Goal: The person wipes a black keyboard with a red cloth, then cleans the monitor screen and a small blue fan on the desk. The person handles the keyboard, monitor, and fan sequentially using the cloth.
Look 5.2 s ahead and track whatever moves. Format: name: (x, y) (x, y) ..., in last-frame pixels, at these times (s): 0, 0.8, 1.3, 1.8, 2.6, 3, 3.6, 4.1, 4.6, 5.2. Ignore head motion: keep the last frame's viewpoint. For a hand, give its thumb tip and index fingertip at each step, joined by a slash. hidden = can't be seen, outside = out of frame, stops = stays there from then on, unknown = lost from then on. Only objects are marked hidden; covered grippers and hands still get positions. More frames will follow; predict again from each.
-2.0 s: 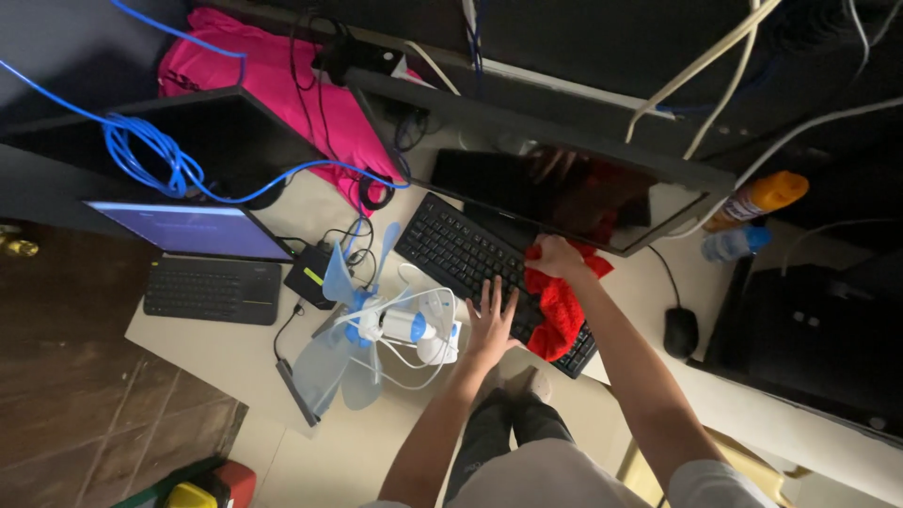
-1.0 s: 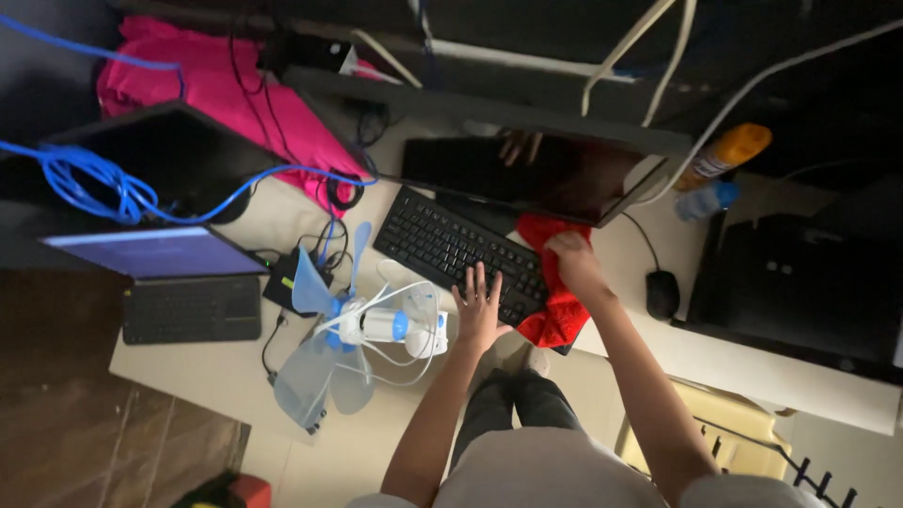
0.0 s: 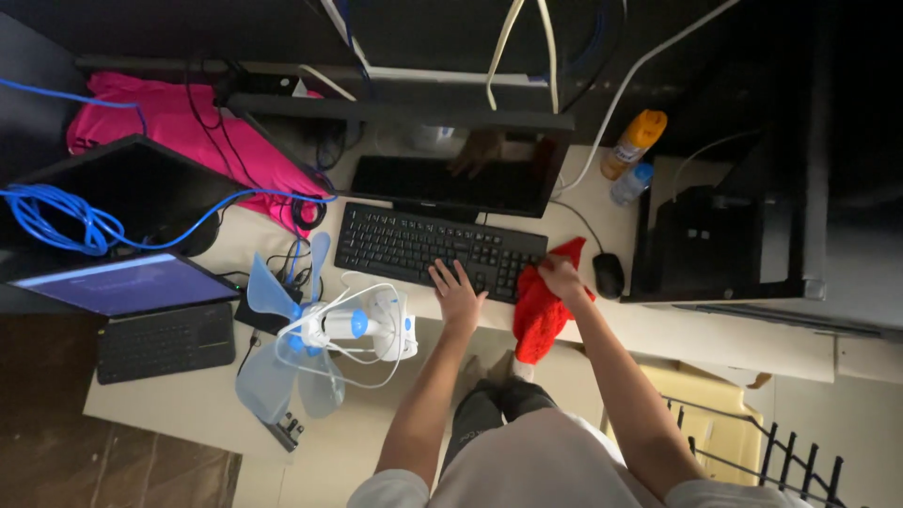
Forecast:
red cloth: (542, 305) (371, 246) (212, 124) (286, 126) (291, 98) (313, 104) (307, 112) (453, 130) (441, 121) (571, 128)
black full-size keyboard: (440, 253) (420, 255) stops
left hand: (488, 294)/(456, 260) (330, 236)/(328, 218) (195, 155)/(185, 145) (215, 108)/(198, 94) (201, 91)/(217, 85) (196, 105)/(221, 104) (207, 100)/(234, 101) (201, 96)/(201, 91) (333, 88)/(335, 87) (357, 85)/(354, 86)
right hand: (540, 268)/(544, 256) (398, 272)/(395, 243) (164, 67)/outside (239, 107)/(200, 77) (196, 105)/(194, 88) (227, 114)/(214, 89) (214, 120)/(210, 103) (364, 116)/(355, 88) (350, 122)/(342, 86) (482, 122)/(480, 87)

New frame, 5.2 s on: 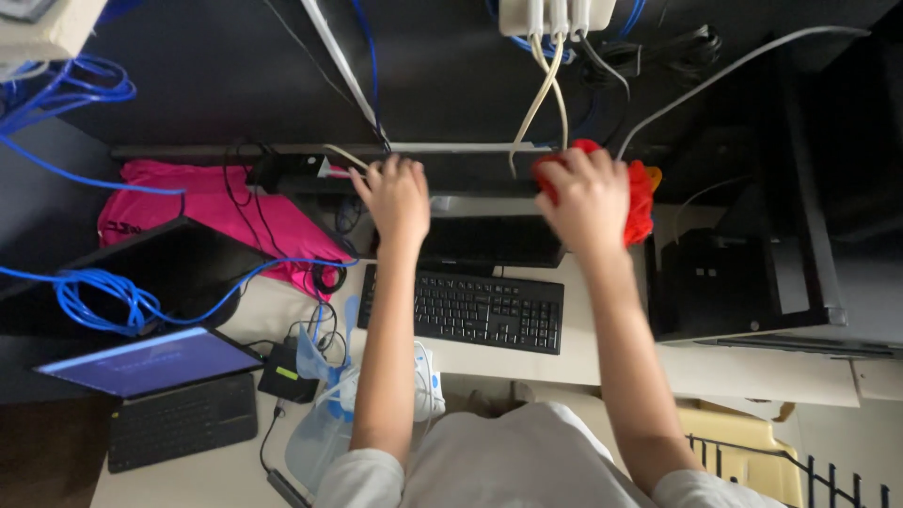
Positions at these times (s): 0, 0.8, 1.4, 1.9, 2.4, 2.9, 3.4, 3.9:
red cloth: (629, 198) (553, 261) (533, 291) (488, 288) (467, 307) (447, 317) (433, 292) (397, 291)
left hand: (419, 166)/(412, 167) (516, 186)/(505, 183) (513, 186)/(504, 183) (506, 186)/(495, 183) (452, 213)/(453, 194) (445, 303)/(423, 300) (396, 286)/(409, 272) (365, 286)/(351, 291)
right hand: (544, 194)/(544, 166) (598, 220)/(598, 200) (572, 253)/(576, 250) (523, 277)/(503, 264) (475, 277)/(458, 274) (441, 301)/(431, 295) (427, 224)/(425, 192) (428, 230)/(429, 198)

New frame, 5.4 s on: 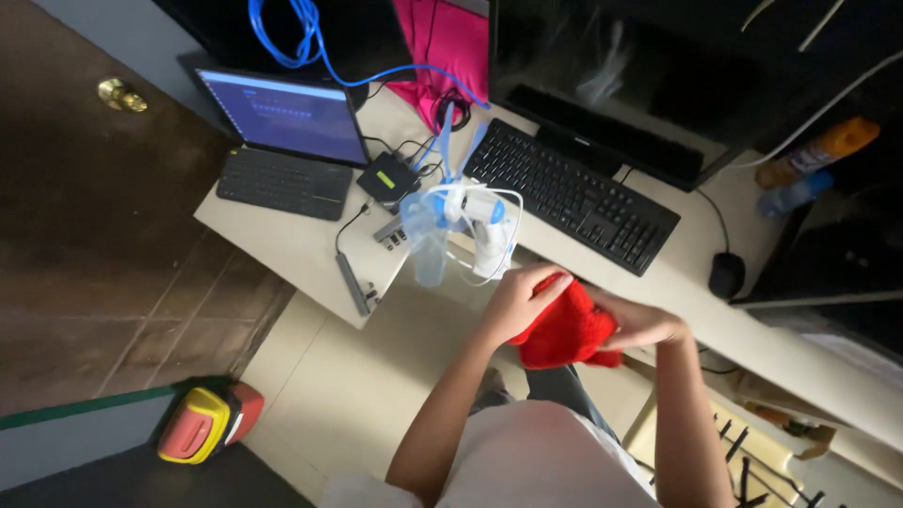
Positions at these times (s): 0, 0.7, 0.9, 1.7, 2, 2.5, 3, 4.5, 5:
red cloth: (564, 327) (508, 380) (526, 367) (540, 365) (535, 358) (531, 346) (517, 348) (833, 244) (770, 236)
small blue and white fan: (459, 207) (459, 207) (459, 207) (459, 207) (459, 207) (452, 199) (441, 203) (454, 207) (454, 207)
white fan power cord with switch: (487, 219) (487, 219) (487, 219) (487, 219) (487, 219) (473, 218) (456, 243) (731, 163) (647, 201)
left hand: (565, 282)/(564, 274) (499, 325)/(505, 319) (450, 283)/(430, 272) (416, 227)/(407, 218) (423, 218)/(416, 200) (427, 207)/(420, 188) (396, 205)/(400, 198) (646, 304)/(652, 307) (611, 218)/(620, 212)
right hand: (594, 348)/(568, 300) (516, 398)/(511, 345) (525, 409)/(524, 344) (536, 380)/(535, 326) (542, 379)/(537, 316) (533, 358)/(529, 303) (520, 361)/(514, 308) (898, 214)/(853, 199) (756, 243)/(751, 232)

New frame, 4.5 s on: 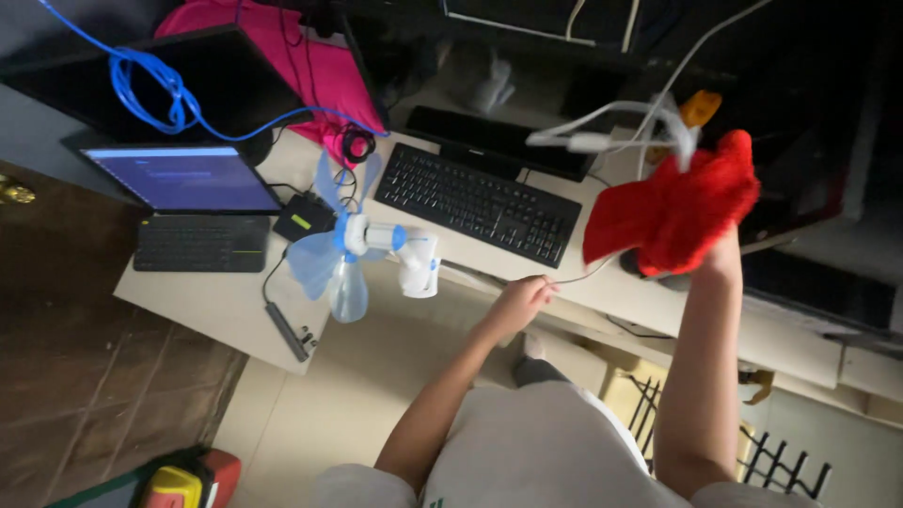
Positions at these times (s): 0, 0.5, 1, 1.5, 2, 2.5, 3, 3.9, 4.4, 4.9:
red cloth: (677, 209) (654, 205) (624, 191) (579, 238) (487, 231) (477, 254) (505, 272) (578, 228) (593, 207) (605, 213)
white fan power cord with switch: (607, 144) (558, 183) (546, 188) (532, 222) (553, 195) (561, 203) (552, 209) (537, 203) (530, 178) (506, 201)
left hand: (550, 291)/(558, 292) (508, 215)/(515, 207) (580, 191)/(583, 178) (428, 276)/(429, 276) (456, 271)/(454, 259) (427, 267)/(432, 265) (418, 263)/(422, 263) (445, 205)/(457, 205) (563, 194)/(580, 182) (414, 191)/(426, 173)
right hand: (718, 174)/(685, 166) (643, 214)/(638, 205) (608, 232)/(602, 203) (574, 249)/(551, 229) (494, 247)/(491, 235) (457, 270)/(461, 270) (529, 285)/(527, 285) (588, 238)/(583, 239) (594, 226)/(588, 219) (604, 219)/(598, 211)

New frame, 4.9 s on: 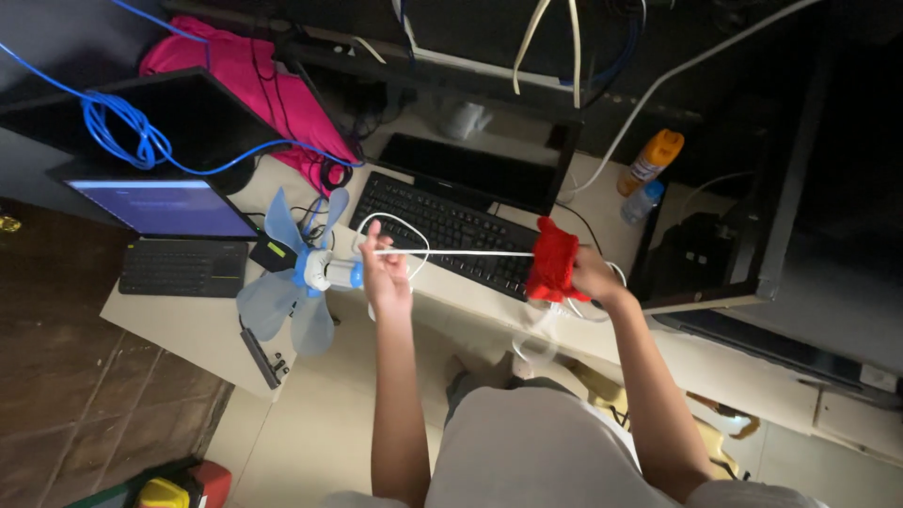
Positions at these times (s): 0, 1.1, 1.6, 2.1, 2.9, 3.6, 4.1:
red cloth: (555, 264) (577, 213) (553, 224) (542, 217) (572, 225) (558, 217) (580, 204)
white fan power cord with switch: (451, 254) (486, 220) (485, 225) (469, 232) (483, 187) (488, 199) (492, 225)
left hand: (360, 245)/(375, 225) (439, 247)/(453, 222) (437, 218)/(467, 211) (466, 226)/(490, 199) (375, 216)/(413, 183) (433, 189)/(475, 172) (476, 224)/(492, 215)
right hand: (553, 271)/(549, 262) (560, 239)/(560, 211) (549, 241)/(545, 203) (534, 240)/(532, 192) (566, 227)/(560, 210) (574, 227)/(571, 203) (561, 217)/(572, 180)

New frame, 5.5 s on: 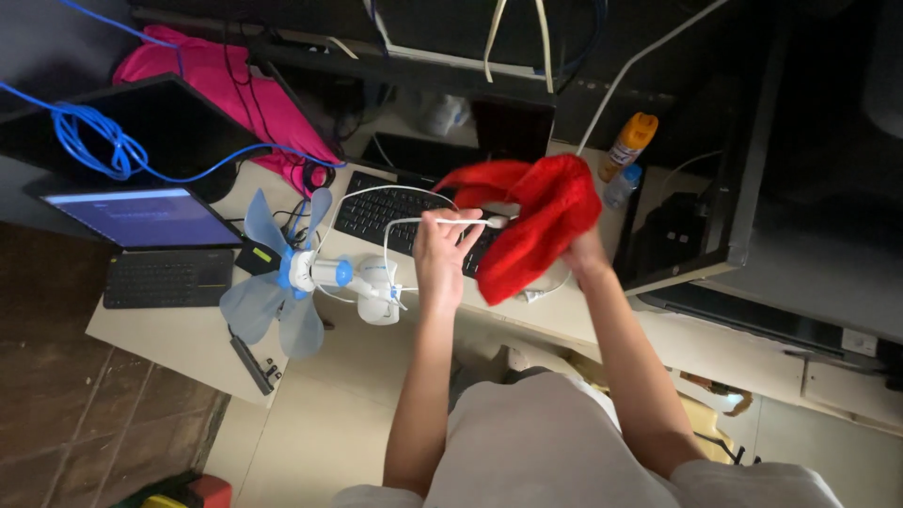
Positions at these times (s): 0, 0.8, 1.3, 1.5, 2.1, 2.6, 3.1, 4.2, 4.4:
red cloth: (536, 219) (515, 247) (561, 233) (553, 235) (564, 242) (585, 207) (632, 197) (319, 286) (342, 284)
small blue and white fan: (309, 271) (309, 271) (309, 271) (309, 271) (309, 271) (309, 271) (309, 271) (247, 306) (264, 296)
white fan power cord with switch: (451, 222) (440, 220) (449, 221) (444, 205) (426, 239) (469, 235) (484, 219) (402, 248) (402, 248)
left hand: (425, 217)/(453, 220) (381, 217)/(407, 216) (365, 224)/(389, 207) (435, 230)/(459, 226) (362, 224)/(378, 227) (501, 261)/(511, 263) (539, 264)/(530, 248) (325, 316)/(332, 304) (315, 308)/(333, 295)
right hand: (565, 203)/(556, 193) (500, 248)/(491, 240) (541, 242)/(541, 227) (534, 240)/(534, 221) (536, 247)/(541, 240) (568, 195)/(564, 186) (627, 194)/(630, 182) (313, 312)/(304, 294) (340, 304)/(333, 286)

